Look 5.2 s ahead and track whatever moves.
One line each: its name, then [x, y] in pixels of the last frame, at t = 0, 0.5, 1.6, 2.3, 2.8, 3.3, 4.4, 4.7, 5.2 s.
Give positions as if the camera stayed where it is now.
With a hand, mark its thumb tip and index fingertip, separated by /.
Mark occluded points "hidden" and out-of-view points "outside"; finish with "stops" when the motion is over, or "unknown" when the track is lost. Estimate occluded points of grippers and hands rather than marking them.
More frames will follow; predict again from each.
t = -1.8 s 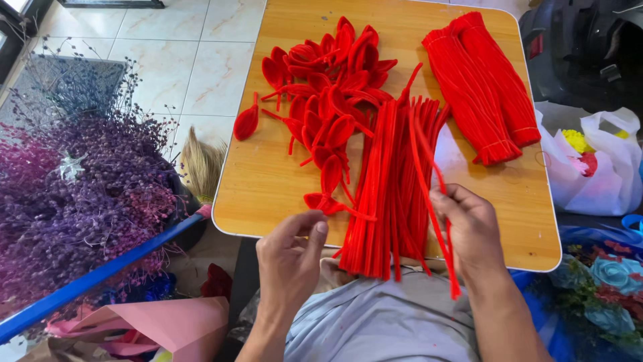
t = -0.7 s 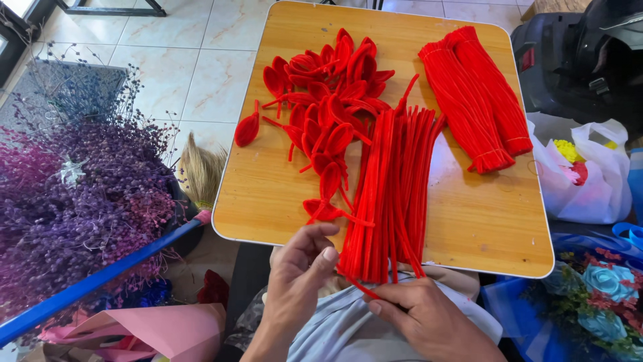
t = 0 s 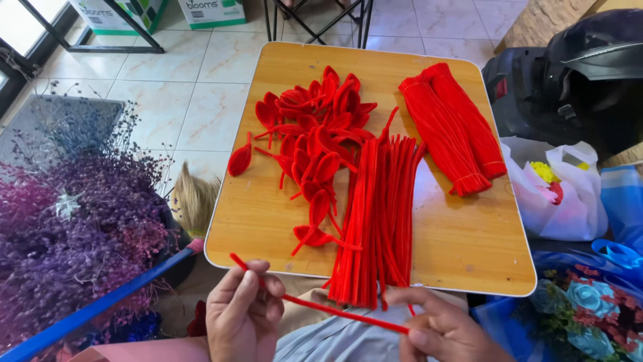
red pipe cleaner: [327, 309] [391, 303] [360, 327] [330, 313] [334, 298] [369, 322] [354, 312] [332, 318] [320, 292]
red pipe cleaner: [390, 256] [390, 256] [390, 256] [390, 256] [390, 256] [390, 256] [390, 256] [388, 268] [408, 303]
left hand: [252, 276]/[264, 266] [316, 302]/[320, 291] [359, 307]/[360, 301] [303, 291]/[309, 289] [331, 289]/[331, 280] [376, 342]/[351, 353] [348, 296]/[360, 286] [322, 277]/[329, 298] [328, 277]/[331, 277]
right hand: [412, 334]/[385, 302] [451, 312]/[419, 304] [372, 336]/[367, 314] [368, 339]/[350, 360] [371, 340]/[357, 337] [362, 308]/[367, 320] [353, 319]/[351, 338] [378, 276]/[376, 272] [406, 269]/[404, 254]

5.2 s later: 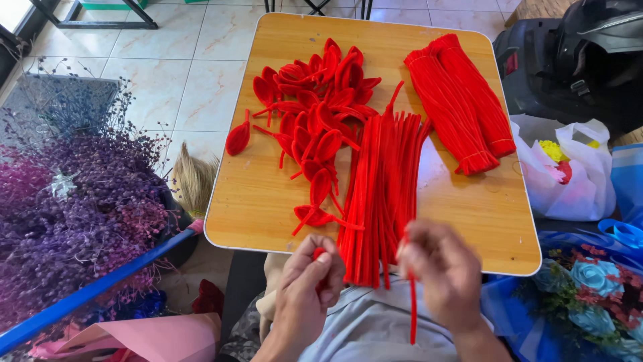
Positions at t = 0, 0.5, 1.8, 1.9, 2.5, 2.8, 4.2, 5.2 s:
red pipe cleaner: [321, 271] [288, 274] hidden hidden [314, 305] [316, 306] [322, 285] [326, 273]
red pipe cleaner: [412, 282] [313, 285] [357, 303] [358, 300] [338, 288] [332, 285] [361, 284] [389, 255]
left hand: [329, 256]/[332, 256] [282, 233]/[286, 233] [359, 275]/[372, 284] [357, 272]/[367, 282] [316, 264]/[332, 270] [318, 264]/[335, 273] [354, 271]/[357, 281] [313, 269]/[343, 237]
right hand: [409, 248]/[408, 233] [376, 351]/[359, 353] [369, 314]/[366, 286] [375, 314]/[357, 279] [385, 305]/[351, 330] [377, 315]/[355, 331] [381, 293]/[381, 299] [398, 263]/[385, 249]

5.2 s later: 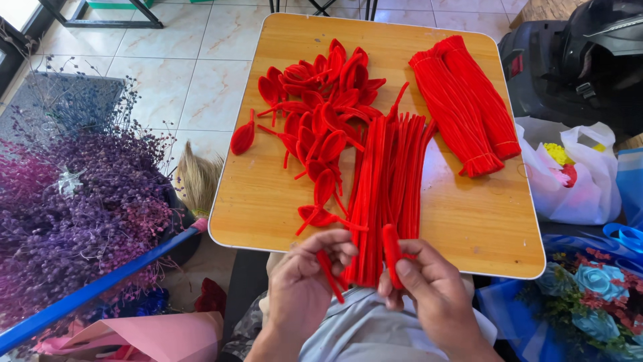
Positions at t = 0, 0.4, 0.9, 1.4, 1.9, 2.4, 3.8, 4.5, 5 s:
red pipe cleaner: [330, 274] [348, 266] [351, 291] [340, 294] [330, 265] [326, 274] [337, 331] [357, 337] [355, 332]
red pipe cleaner: [393, 256] [367, 287] [363, 288] [361, 281] [342, 255] [344, 258] [346, 327] [363, 334] [362, 330]
red pipe cleaner: hidden hidden hidden hidden [394, 205] [450, 231] [368, 299] [381, 293] [392, 290]
left hand: [317, 269]/[347, 237] [348, 263]/[342, 248] [354, 270]/[365, 261] [341, 264]/[339, 249] [324, 248]/[315, 236] [319, 240]/[314, 235] [353, 288]/[362, 304] [385, 306]/[391, 301] [382, 293]/[396, 313]
right hand: [401, 264]/[389, 250] [374, 295]/[371, 292] [365, 291]/[363, 291] [381, 261]/[380, 250] [399, 207]/[398, 216] [448, 214]/[441, 213] [409, 306]/[395, 298] [413, 278]/[397, 289] [432, 267]/[417, 280]

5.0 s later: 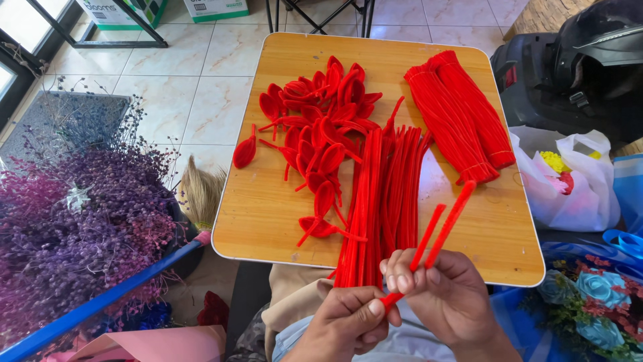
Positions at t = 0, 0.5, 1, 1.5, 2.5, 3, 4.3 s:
red pipe cleaner: [358, 342] [356, 337] [354, 332] [354, 335] [362, 341] [370, 321] [330, 300]
red pipe cleaner: [364, 340] [363, 335] [362, 331] [360, 335] [369, 341] [377, 325] [347, 297]
red pipe cleaner: [392, 299] [391, 296] [389, 318] [390, 322] [385, 312] [370, 292] [324, 267]
left hand: [382, 302]/[397, 322] [384, 298]/[389, 326] [379, 315]/[387, 342] [385, 321]/[380, 348] [381, 319]/[379, 332] [380, 296]/[368, 303] [323, 265]/[326, 269]
right hand: [430, 275]/[415, 288] [422, 305]/[399, 290] [396, 325]/[377, 313] [398, 327]/[386, 321] [382, 315]/[384, 316] [372, 293]/[370, 287] [400, 325]/[408, 319]

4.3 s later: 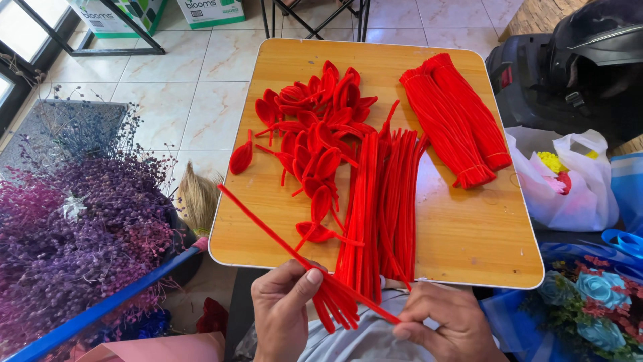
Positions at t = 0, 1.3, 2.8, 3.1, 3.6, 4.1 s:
red pipe cleaner: [327, 307] [350, 334] [363, 324] [373, 312] [375, 299] [364, 297]
red pipe cleaner: [344, 304] [371, 334] [375, 301] [383, 315] [380, 301] [368, 299]
red pipe cleaner: [320, 274] [356, 293] [358, 284] [359, 301] [365, 284] [351, 281]
left hand: [318, 271]/[322, 275] [354, 304]/[342, 318] [370, 296]/[359, 305] [370, 320]/[376, 310] [368, 293]/[365, 294] [357, 281]/[357, 288]
right hand: [396, 332]/[405, 325] [371, 304]/[373, 311] [365, 311]/[371, 318] [379, 330]/[396, 347] [363, 309]/[376, 333] [362, 314]/[349, 313]

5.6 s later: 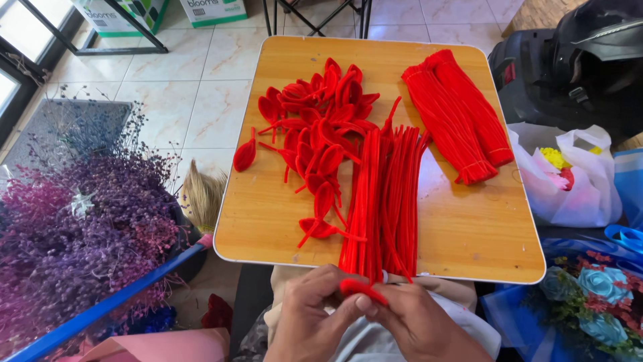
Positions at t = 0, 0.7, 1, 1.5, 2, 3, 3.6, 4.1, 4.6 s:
red pipe cleaner: [362, 292] [360, 304] [368, 302] [357, 297] [359, 309] [349, 299] [340, 309] hidden hidden
red pipe cleaner: [368, 293] [365, 303] [371, 302] [360, 297] [362, 309] [352, 297] [344, 307] hidden hidden
red pipe cleaner: [354, 288] [363, 304] [370, 302] [368, 297] [378, 318] [359, 296] [372, 300] [388, 322] [378, 304]
left hand: [372, 297]/[371, 302] [344, 298]/[341, 319] [362, 308]/[355, 315] [361, 299]/[347, 318] [369, 316]/[351, 325] [365, 297]/[368, 303] [350, 307]/[338, 319] [381, 320]/[363, 334] [363, 303]/[373, 300]
right hand: [364, 304]/[344, 286] [369, 309]/[388, 319] [368, 314]/[391, 322] [373, 300]/[362, 288] [390, 308]/[366, 304] [373, 299]/[364, 291] [406, 305]/[399, 299] [380, 295]/[379, 294] [382, 339]/[385, 337]

